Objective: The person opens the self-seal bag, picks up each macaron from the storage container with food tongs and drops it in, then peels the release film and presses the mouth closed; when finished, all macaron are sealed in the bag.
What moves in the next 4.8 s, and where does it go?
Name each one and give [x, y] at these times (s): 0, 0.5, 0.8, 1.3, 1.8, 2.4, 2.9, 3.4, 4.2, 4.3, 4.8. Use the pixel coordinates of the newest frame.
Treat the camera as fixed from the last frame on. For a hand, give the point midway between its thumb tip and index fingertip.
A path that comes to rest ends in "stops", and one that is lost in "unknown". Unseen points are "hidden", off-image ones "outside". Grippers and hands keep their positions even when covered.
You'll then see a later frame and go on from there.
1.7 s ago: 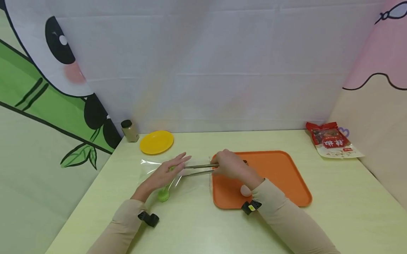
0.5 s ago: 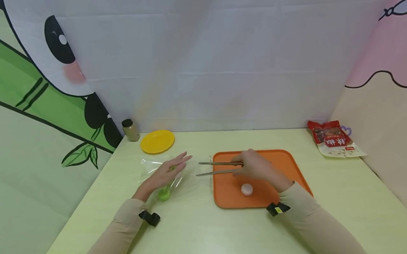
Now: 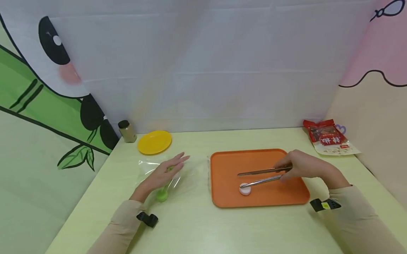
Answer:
metal food tongs: [276, 174] [279, 176] [277, 171] [246, 162] [223, 166] [208, 175] [206, 176] [207, 177] [237, 161] [241, 159] [273, 149]
pink macaron: [245, 188] [245, 188] [242, 180] [211, 162] [189, 171] [177, 183] [175, 184] stops
right hand: [270, 175] [272, 177] [269, 172] [238, 163] [217, 169] [206, 179] [199, 179] [199, 180] [230, 163] [234, 160] [266, 154]

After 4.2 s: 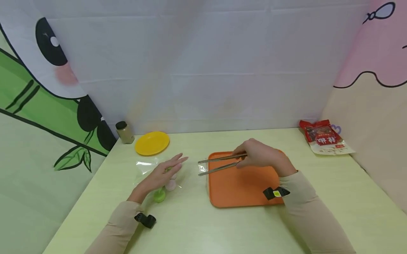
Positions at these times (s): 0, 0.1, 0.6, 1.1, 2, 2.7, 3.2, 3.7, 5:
metal food tongs: [234, 161] [238, 158] [269, 149] [298, 156] [311, 187] stops
right hand: [227, 163] [231, 160] [262, 153] [289, 160] [302, 183] [300, 184] [301, 183] [286, 165] [190, 187]

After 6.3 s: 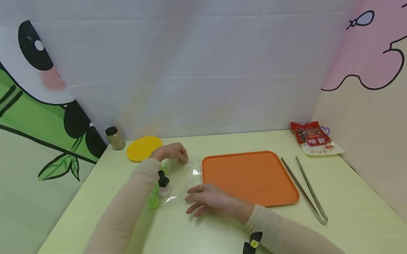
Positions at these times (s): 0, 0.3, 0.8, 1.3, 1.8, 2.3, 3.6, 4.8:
clear self-seal bag: [175, 182] [175, 180] [174, 176] [173, 160] [176, 190] [180, 186] [178, 193] [179, 192]
pink macaron: hidden [165, 180] [170, 172] [170, 173] [175, 212] [179, 208] stops
pink macaron: [164, 191] [164, 191] [178, 181] [181, 174] [186, 212] [188, 210] stops
left hand: [182, 159] [178, 156] [157, 145] [135, 138] [138, 155] [148, 152] [159, 160] [162, 161]
right hand: [182, 194] [184, 192] [194, 174] [197, 154] [199, 156] [201, 149] [155, 155] [158, 159]

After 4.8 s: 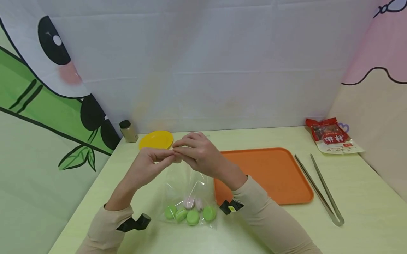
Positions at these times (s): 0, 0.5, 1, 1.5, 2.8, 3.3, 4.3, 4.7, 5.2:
clear self-seal bag: [189, 187] [189, 186] [190, 186] [191, 184] [191, 179] stops
thin release film strip: hidden hidden hidden [201, 138] [238, 120] [248, 119] [250, 130] [245, 154] [234, 164]
left hand: [173, 156] [176, 155] [178, 157] [172, 152] [157, 143] stops
right hand: [169, 154] [171, 150] [176, 144] [198, 124] [257, 99] [271, 94] [270, 107] [253, 136] [259, 141]

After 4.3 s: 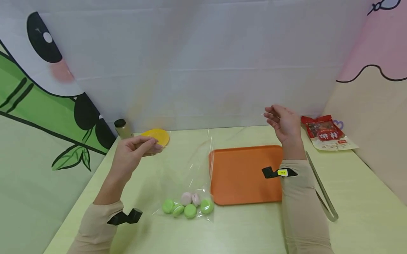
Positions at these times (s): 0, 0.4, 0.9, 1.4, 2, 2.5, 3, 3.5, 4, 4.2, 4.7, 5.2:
clear self-seal bag: [186, 176] [187, 176] [188, 177] [186, 177] [178, 156] [179, 182] [183, 178] stops
pink macaron: [186, 198] [186, 199] [187, 199] [187, 199] [181, 166] [179, 205] [183, 197] stops
pink macaron: [196, 200] [197, 200] [197, 200] [196, 200] [190, 167] [190, 206] [194, 200] stops
thin release film strip: [245, 128] [241, 152] [230, 162] stops
left hand: [152, 142] [152, 142] [152, 142] [151, 143] [122, 136] [137, 139] [148, 144] [146, 145] [143, 147] [143, 148] [143, 146] [146, 144]
right hand: [265, 105] [249, 134] [255, 139] [208, 143] [200, 140] [199, 146] [202, 144] [203, 143] [206, 142] stops

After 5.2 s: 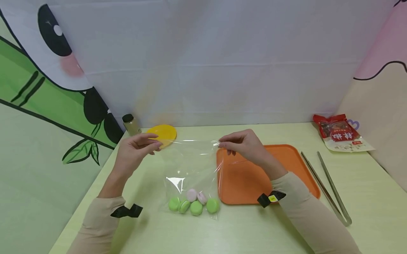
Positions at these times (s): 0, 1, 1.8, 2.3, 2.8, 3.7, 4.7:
clear self-seal bag: [192, 177] [190, 172] [182, 173] [188, 177] [191, 172] [195, 168] [191, 165]
pink macaron: [191, 195] [192, 190] [183, 182] [187, 197] [188, 192] [188, 185] [189, 179]
pink macaron: [202, 198] [202, 192] [195, 185] [198, 199] [198, 194] [199, 186] [199, 180]
left hand: [154, 141] [150, 138] [124, 155] [150, 143] [206, 189] [164, 161] [163, 177]
right hand: [214, 143] [215, 135] [214, 152] [209, 140] [215, 137] [223, 176] [206, 189]

